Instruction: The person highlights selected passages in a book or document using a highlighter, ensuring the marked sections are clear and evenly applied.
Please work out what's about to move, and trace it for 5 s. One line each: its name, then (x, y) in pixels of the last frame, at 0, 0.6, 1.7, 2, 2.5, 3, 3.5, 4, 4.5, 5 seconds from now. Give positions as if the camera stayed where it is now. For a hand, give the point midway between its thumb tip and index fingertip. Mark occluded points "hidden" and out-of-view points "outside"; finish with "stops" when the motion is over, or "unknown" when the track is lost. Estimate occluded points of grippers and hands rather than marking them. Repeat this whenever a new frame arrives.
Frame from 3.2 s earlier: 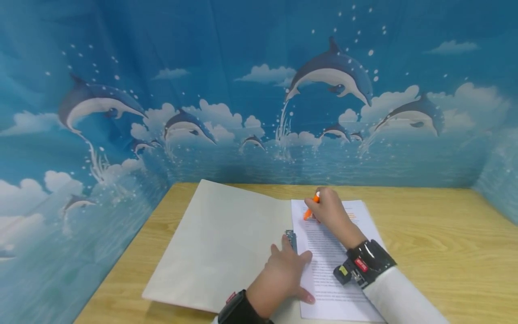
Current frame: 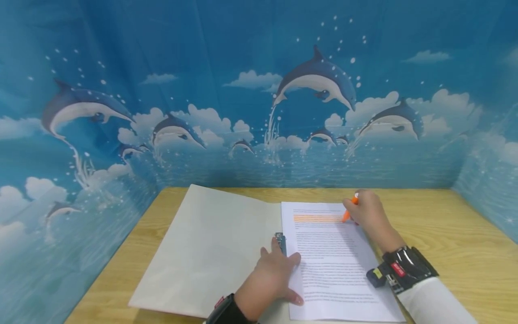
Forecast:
orange highlighter: (350, 209) (316, 206) (301, 211) (305, 210) (315, 211) (328, 211) (341, 211) (354, 211) (356, 211) (344, 204)
right hand: (348, 205) (312, 202) (298, 209) (302, 208) (311, 207) (324, 207) (338, 206) (351, 207) (353, 209) (339, 202)

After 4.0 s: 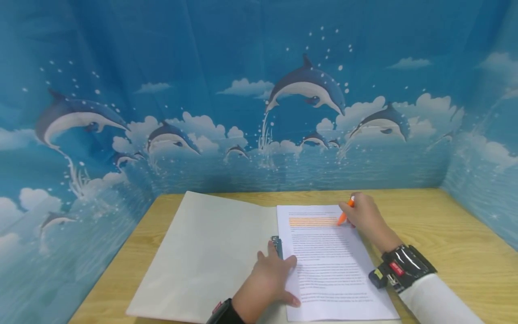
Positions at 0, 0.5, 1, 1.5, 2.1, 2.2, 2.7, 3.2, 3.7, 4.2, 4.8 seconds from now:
orange highlighter: (346, 212) (349, 212) (337, 205) (297, 211) (295, 214) (295, 214) (296, 213) (301, 213) (308, 213) (321, 213) (335, 213)
right hand: (343, 208) (346, 210) (332, 203) (293, 209) (290, 207) (291, 209) (292, 209) (297, 208) (305, 209) (318, 209) (333, 208)

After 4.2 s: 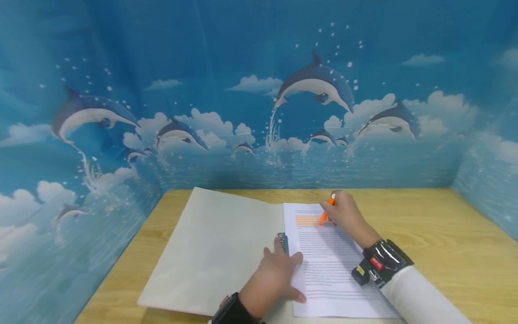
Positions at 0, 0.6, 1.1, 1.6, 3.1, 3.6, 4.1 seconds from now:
orange highlighter: (328, 211) (341, 211) (354, 211) (354, 212) (302, 214) (306, 214) (316, 213)
right hand: (325, 206) (339, 206) (351, 206) (351, 207) (299, 209) (303, 209) (312, 209)

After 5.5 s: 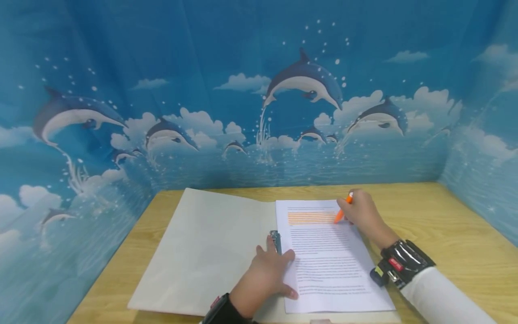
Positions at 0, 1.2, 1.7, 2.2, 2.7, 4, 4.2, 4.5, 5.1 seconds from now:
orange highlighter: (344, 209) (307, 211) (294, 214) (297, 213) (302, 207) (298, 217) (298, 217) (299, 217) (303, 216)
right hand: (340, 204) (306, 207) (292, 210) (295, 210) (301, 205) (295, 214) (296, 214) (298, 213) (301, 212)

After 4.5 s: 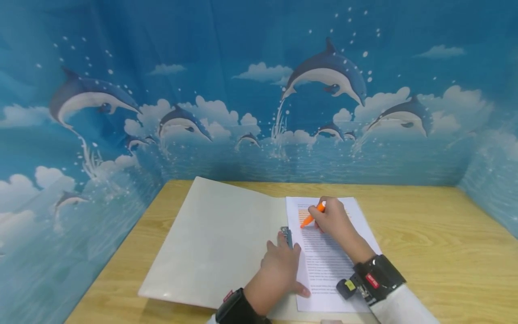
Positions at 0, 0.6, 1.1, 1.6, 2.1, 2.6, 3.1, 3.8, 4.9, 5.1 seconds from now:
orange highlighter: (313, 215) (317, 215) (321, 213) (329, 215) (352, 215) (361, 216) (363, 198) (338, 216) (320, 231) (319, 232)
right hand: (312, 212) (316, 210) (319, 210) (327, 211) (350, 212) (358, 212) (360, 197) (333, 215) (317, 230) (317, 231)

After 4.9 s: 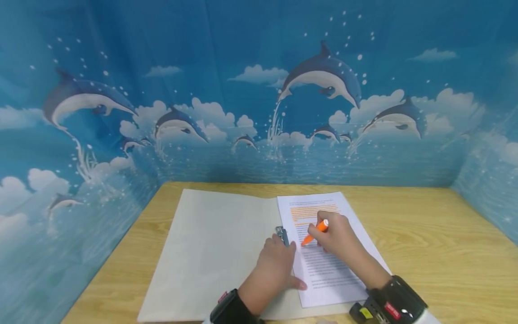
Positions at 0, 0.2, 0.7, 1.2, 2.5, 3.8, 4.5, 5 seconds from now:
orange highlighter: (316, 232) (314, 233) (317, 234) (324, 233) (351, 230) (361, 227) (320, 237) (318, 238)
right hand: (313, 232) (313, 232) (317, 232) (322, 230) (349, 227) (359, 222) (319, 236) (315, 236)

